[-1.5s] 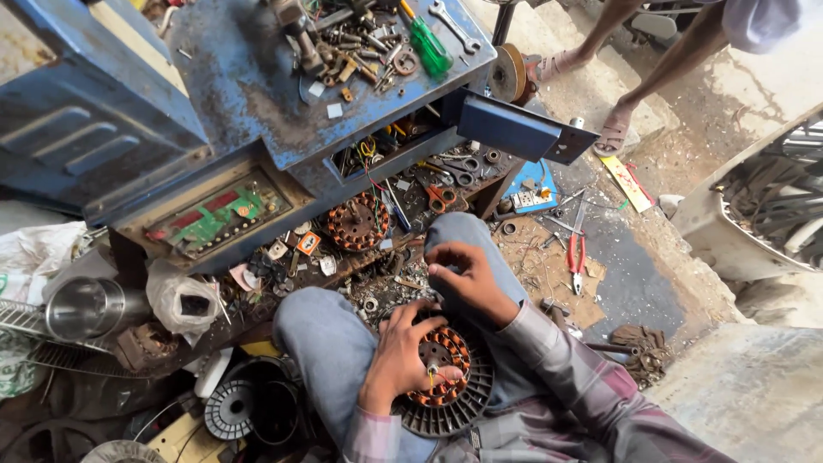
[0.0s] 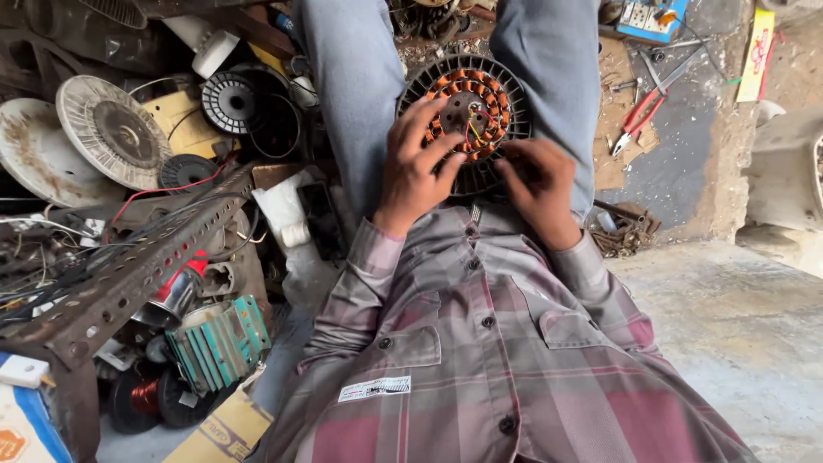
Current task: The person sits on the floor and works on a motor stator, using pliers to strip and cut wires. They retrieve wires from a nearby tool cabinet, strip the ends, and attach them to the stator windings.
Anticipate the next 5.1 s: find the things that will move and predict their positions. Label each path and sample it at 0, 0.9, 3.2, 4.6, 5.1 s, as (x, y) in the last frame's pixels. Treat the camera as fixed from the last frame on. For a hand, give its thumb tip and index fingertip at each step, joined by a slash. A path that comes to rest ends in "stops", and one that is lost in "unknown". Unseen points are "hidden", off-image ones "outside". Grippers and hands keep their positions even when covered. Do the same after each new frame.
small white roll of thread: (293, 234) hidden hidden (298, 191) (306, 226)
left hand: (462, 153)/(457, 138) (427, 114)/(440, 99) (306, 215)/(307, 202) (325, 197)/(295, 182) (318, 234)/(293, 207)
right hand: (503, 161)/(508, 147) (551, 4)/outside (689, 15)/outside (581, 59)/(584, 59) outside

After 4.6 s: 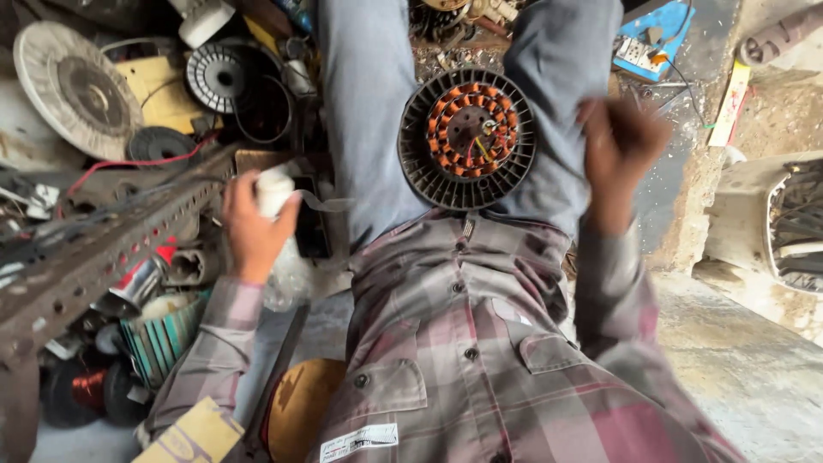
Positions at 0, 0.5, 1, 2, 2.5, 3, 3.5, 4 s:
orange-handled scissors: outside outside outside outside (529, 265) (484, 263) (485, 257) (489, 266)
thin white insulating sleeve: hidden hidden outside (424, 182) (432, 219) (418, 250) (399, 267) (391, 266)
small white roll of thread: (274, 192) (278, 224) stops
left hand: (301, 201)/(271, 182) (290, 235)/(265, 204) (435, 154)/(433, 143) (426, 183)/(426, 187) (473, 204)/(472, 206) (475, 241)/(479, 245) (474, 240)/(482, 244) (473, 234)/(465, 251)
right hand: (576, 102)/(578, 102) outside (629, 30)/(629, 29) outside (516, 289)/(511, 255) (478, 299)/(467, 270) (479, 291)/(470, 266) (480, 296)/(478, 274)

